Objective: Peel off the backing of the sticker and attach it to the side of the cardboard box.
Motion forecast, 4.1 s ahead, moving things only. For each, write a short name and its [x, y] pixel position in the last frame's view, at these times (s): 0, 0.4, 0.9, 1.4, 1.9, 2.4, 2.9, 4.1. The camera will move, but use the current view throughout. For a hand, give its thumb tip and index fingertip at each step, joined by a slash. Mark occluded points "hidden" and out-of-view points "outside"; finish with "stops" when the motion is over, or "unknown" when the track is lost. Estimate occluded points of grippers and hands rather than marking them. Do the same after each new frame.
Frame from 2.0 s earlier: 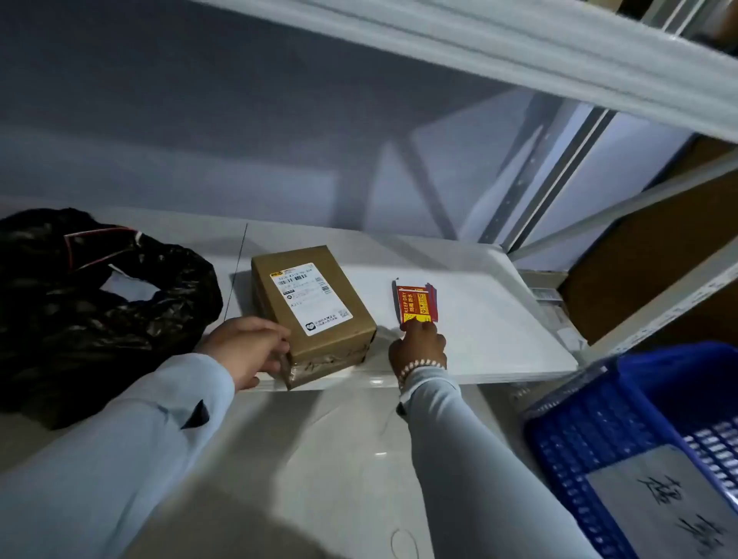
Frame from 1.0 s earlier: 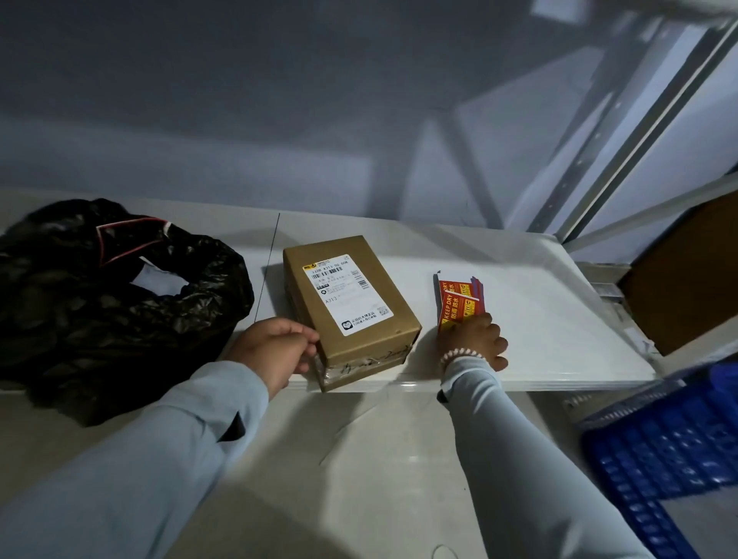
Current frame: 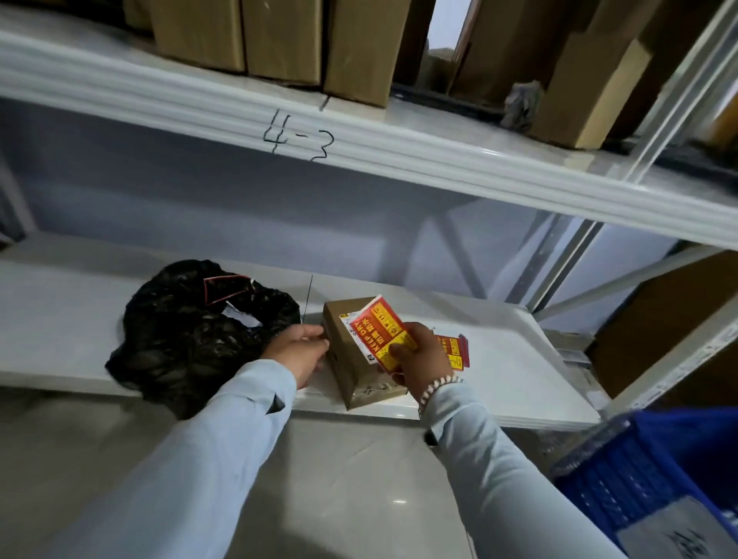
red and yellow KEEP DRY sticker: [382, 333] [358, 350] [351, 338] [365, 316] [348, 311] [324, 304] [322, 301] [324, 294]
left hand: [327, 341]/[331, 329] [326, 351]/[330, 350] [324, 328]/[324, 316] [327, 330]/[336, 329] [332, 325]/[344, 331] [343, 318]/[346, 322] [339, 317]/[349, 319] [342, 312]/[352, 314]
right hand: [394, 345]/[391, 329] [374, 354]/[368, 328] [361, 333]/[361, 338] [369, 331]/[368, 326] [346, 334]/[349, 322] [346, 331]/[332, 323] [346, 323]/[333, 316] [352, 317]/[349, 311]

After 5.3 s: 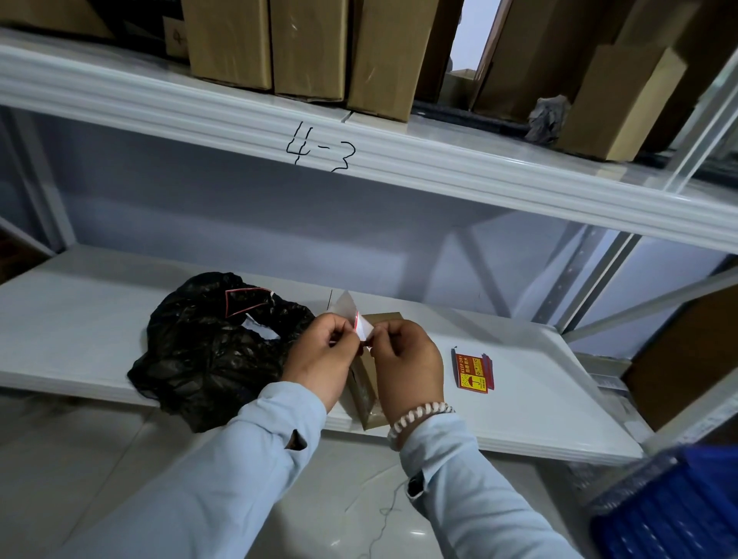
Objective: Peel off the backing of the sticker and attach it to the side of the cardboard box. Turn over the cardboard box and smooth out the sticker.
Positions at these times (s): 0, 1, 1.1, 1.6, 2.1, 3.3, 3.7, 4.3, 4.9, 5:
small cardboard box with shipping label: [366, 378] [366, 378] [366, 378] [366, 378] [366, 378] [366, 378] [366, 378] [366, 378] [403, 343] [398, 348]
red and yellow KEEP DRY sticker: [361, 325] [394, 329] [396, 331] [410, 337] [389, 338] [395, 341] [411, 339] [417, 330] [429, 346] [433, 346]
white backing paper with red border: [347, 309] [330, 326] [327, 328] [283, 334] [253, 312] [303, 378] hidden hidden hidden hidden
left hand: [360, 331]/[368, 332] [287, 328]/[296, 329] [282, 328]/[290, 329] [263, 330]/[273, 332] [228, 321]/[244, 321] [341, 400]/[335, 392] [338, 367]/[334, 373] [418, 333]/[416, 335] [369, 320]/[382, 336] [361, 333]/[363, 355]
right hand: [379, 330]/[373, 334] [430, 344]/[416, 339] [433, 347]/[418, 343] [440, 353]/[424, 346] [423, 345]/[410, 344] [424, 350]/[411, 350] [440, 351]/[429, 347] [415, 347]/[413, 348] [457, 349]/[452, 356] [453, 351]/[454, 350]

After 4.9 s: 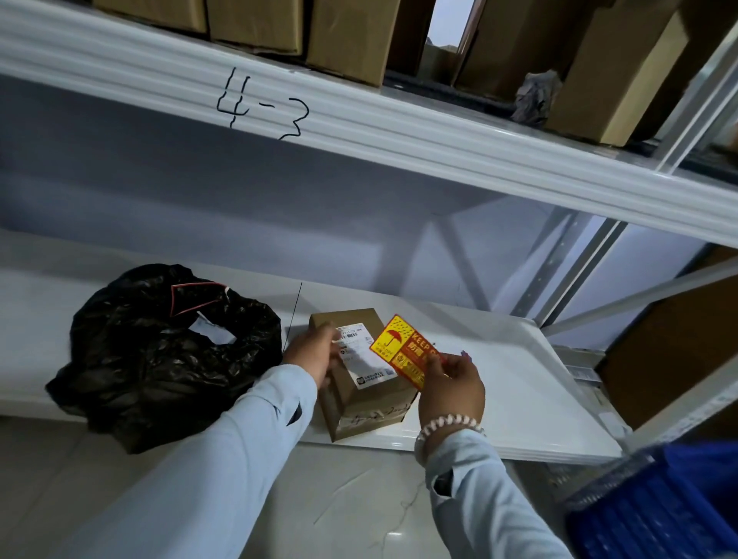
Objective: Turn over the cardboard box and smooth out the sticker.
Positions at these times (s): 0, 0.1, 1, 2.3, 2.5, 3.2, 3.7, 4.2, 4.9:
small cardboard box with shipping label: [362, 372] [362, 371] [372, 373] [364, 385] [352, 383] [346, 357] [351, 364] stops
red and yellow KEEP DRY sticker: [405, 350] [409, 350] [435, 322] [501, 270] [491, 268] [357, 369] [358, 375] [364, 380] [372, 374]
left hand: [337, 321]/[352, 339] [328, 335]/[330, 358] [338, 374]/[317, 340] [318, 442]/[287, 288] [290, 444]/[276, 305] [312, 421]/[278, 291] [309, 431]/[287, 295] [312, 435]/[293, 297] [307, 434]/[287, 299]
right hand: [435, 354]/[429, 361] [431, 355]/[432, 355] [399, 381]/[435, 343] [444, 345]/[502, 299] [440, 350]/[488, 302] [370, 357]/[395, 359] [375, 357]/[396, 353] [381, 358]/[400, 357] [397, 355]/[402, 353]

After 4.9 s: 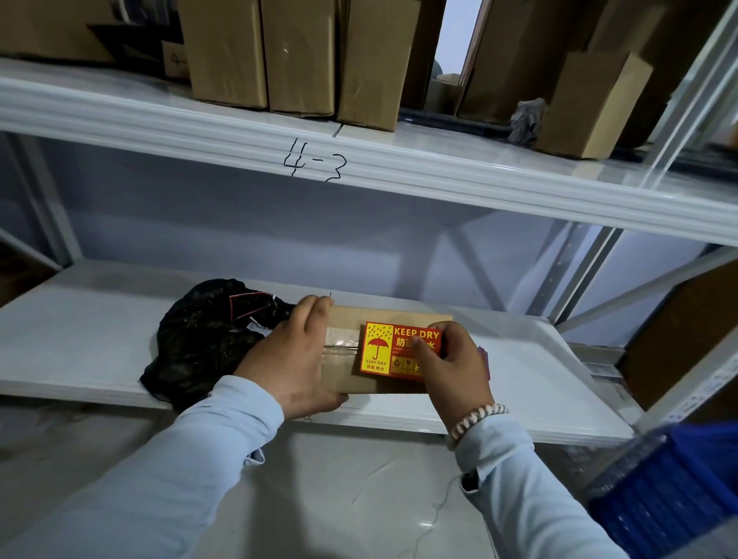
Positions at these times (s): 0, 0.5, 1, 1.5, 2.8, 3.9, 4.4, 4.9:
small cardboard box with shipping label: [383, 348] [388, 349] [389, 349] [393, 352] [396, 350] [377, 328] [384, 334] [371, 325]
red and yellow KEEP DRY sticker: [399, 350] [398, 353] [401, 352] [403, 354] [417, 353] [387, 324] [391, 332] [377, 322]
left hand: [353, 393]/[333, 296] [357, 393]/[339, 294] [360, 394]/[341, 293] [362, 396]/[345, 297] [374, 392]/[358, 297] [355, 376]/[320, 287] [364, 380]/[328, 289] [357, 377]/[310, 287]
right hand: [417, 335]/[421, 334] [413, 337]/[422, 335] [414, 338]/[426, 336] [411, 340]/[426, 337] [431, 326]/[443, 336] [382, 368]/[362, 304] [411, 357]/[411, 296] [398, 366]/[382, 306]

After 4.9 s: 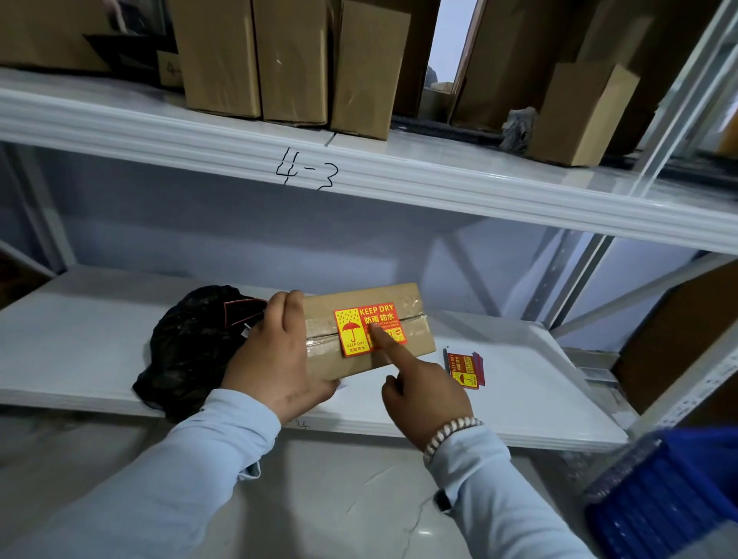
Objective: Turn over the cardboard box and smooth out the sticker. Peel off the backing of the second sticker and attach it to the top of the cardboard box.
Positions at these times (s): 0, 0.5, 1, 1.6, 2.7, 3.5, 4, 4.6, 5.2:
small cardboard box with shipping label: [363, 332] [363, 331] [367, 333] [370, 337] [409, 381] [407, 360] [401, 366] stops
red and yellow KEEP DRY sticker: [369, 328] [368, 327] [372, 329] [375, 336] [414, 399] [406, 395] [396, 396] stops
left hand: [349, 383]/[303, 294] [349, 382]/[302, 292] [347, 381]/[307, 296] [357, 386]/[311, 296] [375, 422]/[368, 349] [387, 399]/[368, 357] [377, 382]/[373, 356] stops
right hand: [390, 373]/[374, 312] [388, 363]/[374, 317] [364, 373]/[337, 336] [406, 357]/[388, 333] [466, 373]/[459, 377] [466, 377]/[457, 383] [451, 392]/[456, 367] [455, 389]/[460, 369] [467, 375]/[469, 378]

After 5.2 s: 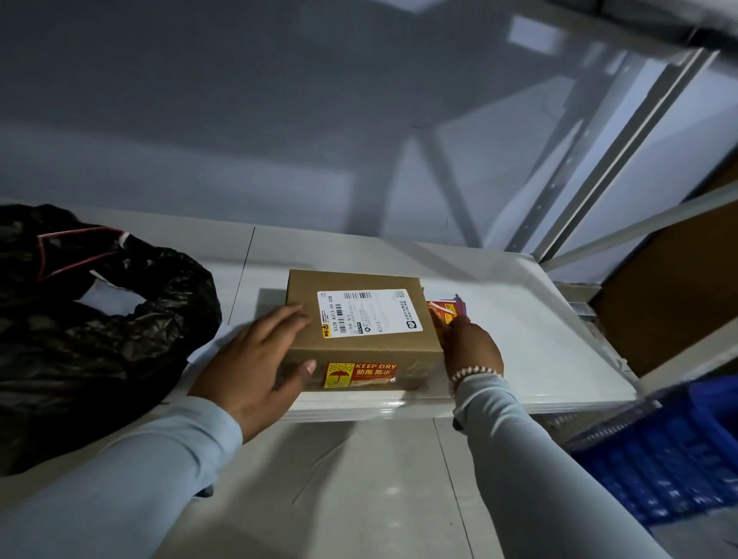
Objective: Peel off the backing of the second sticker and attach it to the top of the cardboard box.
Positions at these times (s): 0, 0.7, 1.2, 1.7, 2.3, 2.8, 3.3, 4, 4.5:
red and yellow KEEP DRY sticker: [443, 312] [284, 355] hidden [119, 359] [131, 352] [327, 367] [432, 330] [445, 342] [413, 315]
white backing paper with red border: hidden hidden hidden hidden hidden [271, 344] [208, 316] [181, 328] [219, 328]
left hand: [313, 364]/[312, 318] [243, 333]/[267, 363] [187, 399]/[194, 391] [242, 363]/[275, 350] [268, 366]/[278, 380] [227, 363]/[234, 389] [116, 348]/[129, 356] [137, 353]/[145, 359] [222, 347]/[224, 341]
right hand: [450, 332]/[451, 334] [378, 379]/[358, 362] [153, 489]/[203, 392] [242, 386]/[239, 365] [287, 378]/[283, 377] [390, 337]/[376, 355] [490, 351]/[456, 370] [471, 340]/[448, 358] [448, 324]/[423, 331]

